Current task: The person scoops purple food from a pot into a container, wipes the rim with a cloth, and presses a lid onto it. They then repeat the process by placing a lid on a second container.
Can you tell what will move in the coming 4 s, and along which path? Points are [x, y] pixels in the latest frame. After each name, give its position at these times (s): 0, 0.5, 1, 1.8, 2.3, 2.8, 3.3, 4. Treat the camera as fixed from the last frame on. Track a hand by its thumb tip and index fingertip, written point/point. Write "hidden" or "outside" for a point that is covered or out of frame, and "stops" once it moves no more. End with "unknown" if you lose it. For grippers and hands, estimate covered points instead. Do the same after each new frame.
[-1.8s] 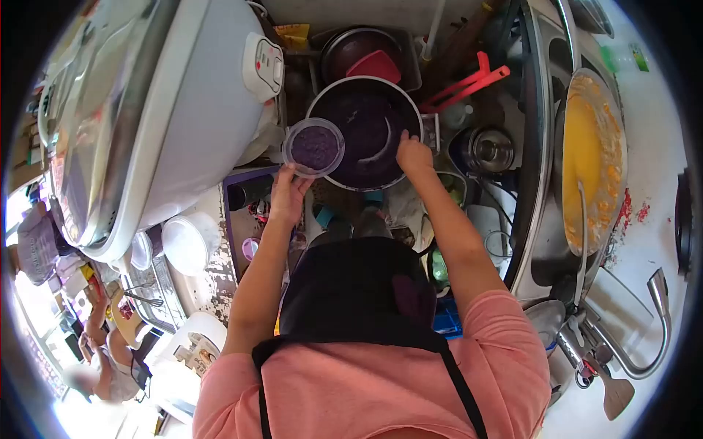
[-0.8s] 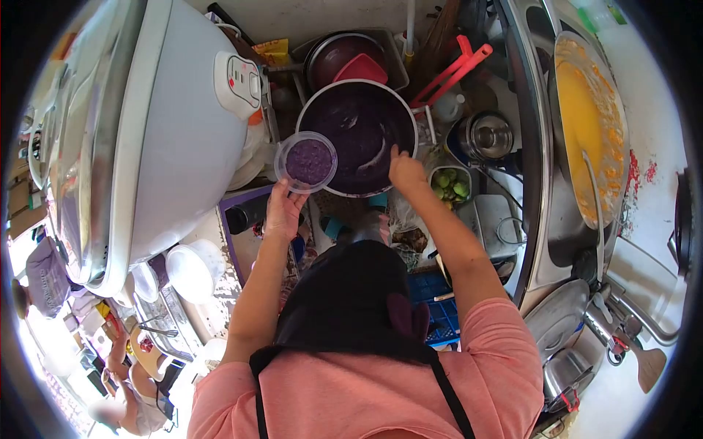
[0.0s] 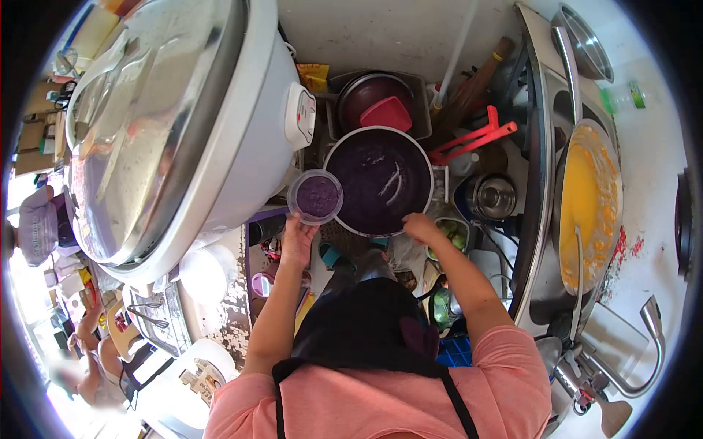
clear plastic tub of purple food: [315, 196] [307, 203] [307, 207] [300, 194] [346, 174] [381, 164] [379, 166] [369, 166]
long ladle coated in purple food: [389, 215] [376, 206] [376, 183] [376, 185] [414, 183] [414, 174] [411, 181] [406, 184]
left hand: [294, 214]/[303, 206] [289, 220]/[296, 213] [288, 224]/[295, 217] [283, 212]/[286, 207] [330, 184]/[329, 180] [360, 170]/[361, 163] [354, 174]/[357, 167] [345, 177]/[348, 169]
right hand: [408, 228]/[403, 218] [383, 211]/[380, 203] [397, 194]/[394, 186] [424, 215]/[420, 204] [468, 232]/[465, 217] [473, 244]/[469, 223] [473, 254]/[468, 233] [464, 253]/[458, 231]

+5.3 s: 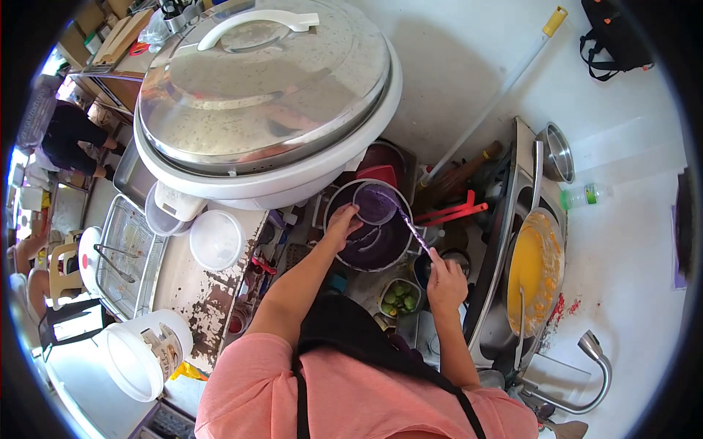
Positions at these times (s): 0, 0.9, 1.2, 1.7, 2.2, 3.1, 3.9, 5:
long ladle coated in purple food: [404, 216] [407, 215] [408, 216] [407, 217] [409, 214] [410, 214] [414, 220] [423, 219]
right hand: [435, 268]/[434, 249] [435, 262]/[435, 246] [436, 264]/[436, 248] [435, 263]/[435, 248] [436, 262]/[437, 247] [440, 265]/[440, 248] [446, 268]/[446, 250] [455, 268]/[455, 253]

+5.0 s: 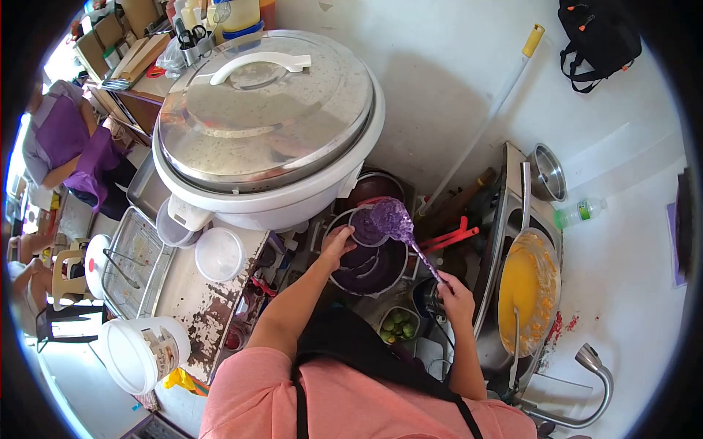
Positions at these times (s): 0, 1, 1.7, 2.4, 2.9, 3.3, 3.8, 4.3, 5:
clear plastic tub of purple food: [368, 226] [364, 228] [289, 290] [196, 311] [190, 306] stops
long ladle coated in purple food: [411, 241] [402, 252] [373, 264] [353, 251] hidden hidden hidden hidden hidden
left hand: [352, 226]/[351, 226] [347, 230]/[349, 229] [266, 301]/[274, 294] [198, 329]/[201, 324] [188, 321]/[191, 314] [197, 346]/[217, 325] [107, 338]/[99, 301] [122, 320]/[124, 280] [136, 311]/[177, 261]
right hand: [441, 286]/[442, 273] [431, 300]/[416, 294] [382, 279]/[386, 265] [359, 263]/[357, 251] [306, 270]/[310, 265] [281, 315]/[277, 305] [206, 344]/[179, 340] [231, 327]/[203, 324] [214, 308]/[182, 303]

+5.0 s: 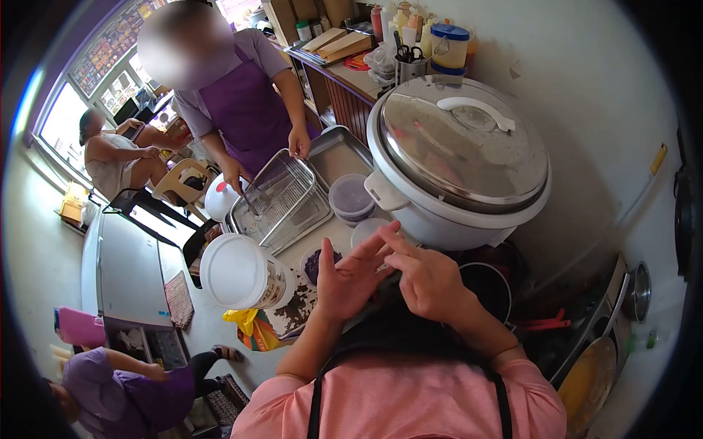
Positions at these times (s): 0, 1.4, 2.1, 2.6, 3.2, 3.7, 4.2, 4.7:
round clear plastic lid: [369, 234] [368, 241] [367, 243] [368, 240] [368, 240] [373, 234] [323, 260] [321, 264]
left hand: [323, 238]/[386, 221] [310, 281]/[315, 285] [359, 278]/[365, 268] [365, 264]/[368, 265] [368, 263]/[370, 264] [366, 269]/[370, 266] [319, 299]/[310, 289] [322, 287]/[302, 275]
right hand: [403, 270]/[392, 251] [377, 268]/[375, 261] [374, 267]/[375, 260] [373, 268]/[376, 258] [376, 266]/[379, 256] [383, 262]/[385, 255] [337, 289]/[337, 282] [330, 288]/[327, 280]

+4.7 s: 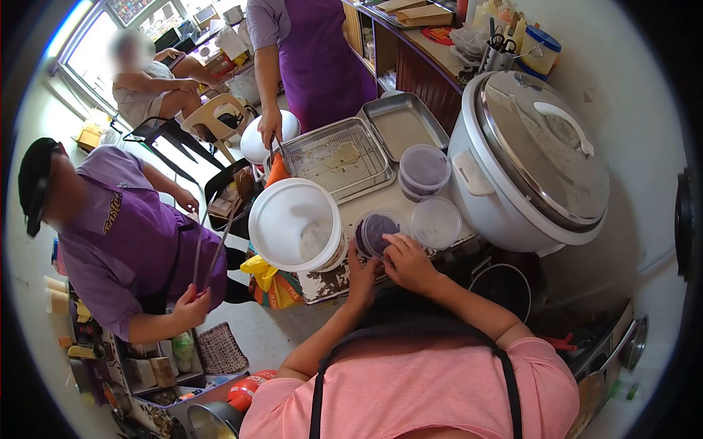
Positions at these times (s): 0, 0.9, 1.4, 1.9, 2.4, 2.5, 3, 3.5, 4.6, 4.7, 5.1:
clear plastic tub of purple food: [377, 237] [368, 243] [368, 243] [371, 242] [381, 255] [385, 236] [432, 155] stops
round clear plastic lid: [383, 233] [367, 236] [367, 235] [371, 236] [383, 251] [387, 231] [434, 149] stops
left hand: [376, 258]/[353, 239] [360, 255]/[351, 245] [363, 254]/[351, 242] [371, 257]/[363, 247] [371, 267]/[365, 247] [373, 249]/[367, 225] [414, 161]/[413, 147] [394, 171]/[387, 176] unknown
right hand: [388, 262]/[388, 252] [363, 249]/[358, 218] [364, 249]/[357, 218] [362, 244]/[365, 210] [383, 250]/[390, 212] [400, 234]/[411, 193] [468, 249]/[476, 226] [451, 236]/[463, 224] [414, 278]/[406, 258] [411, 280]/[403, 260] [411, 280]/[410, 256]

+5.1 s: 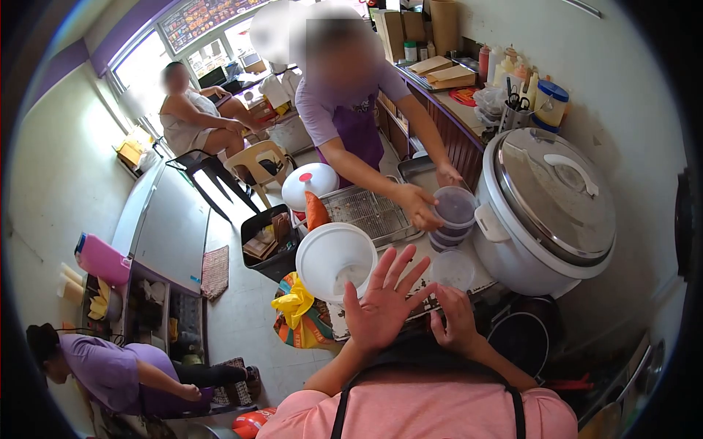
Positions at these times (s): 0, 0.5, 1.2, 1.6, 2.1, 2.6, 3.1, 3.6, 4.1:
empty clear plastic tub: [454, 270] [454, 270] [454, 270] [454, 270] [449, 276] [441, 279] [453, 285] [455, 291] [449, 292]
left hand: [343, 281]/[392, 247] [352, 278]/[402, 248] [388, 284]/[447, 264] [398, 271]/[434, 261] [417, 299]/[422, 296] [422, 288]/[427, 286] [429, 288]/[427, 268] [438, 300]/[427, 267] [434, 305]/[420, 267]
right hand: [436, 313]/[436, 289] [445, 320]/[444, 292] [458, 310]/[453, 281] [464, 302]/[463, 273] [433, 301]/[438, 261] [431, 297]/[440, 262] [452, 304]/[462, 259] [454, 317]/[464, 263] [447, 322]/[456, 260]

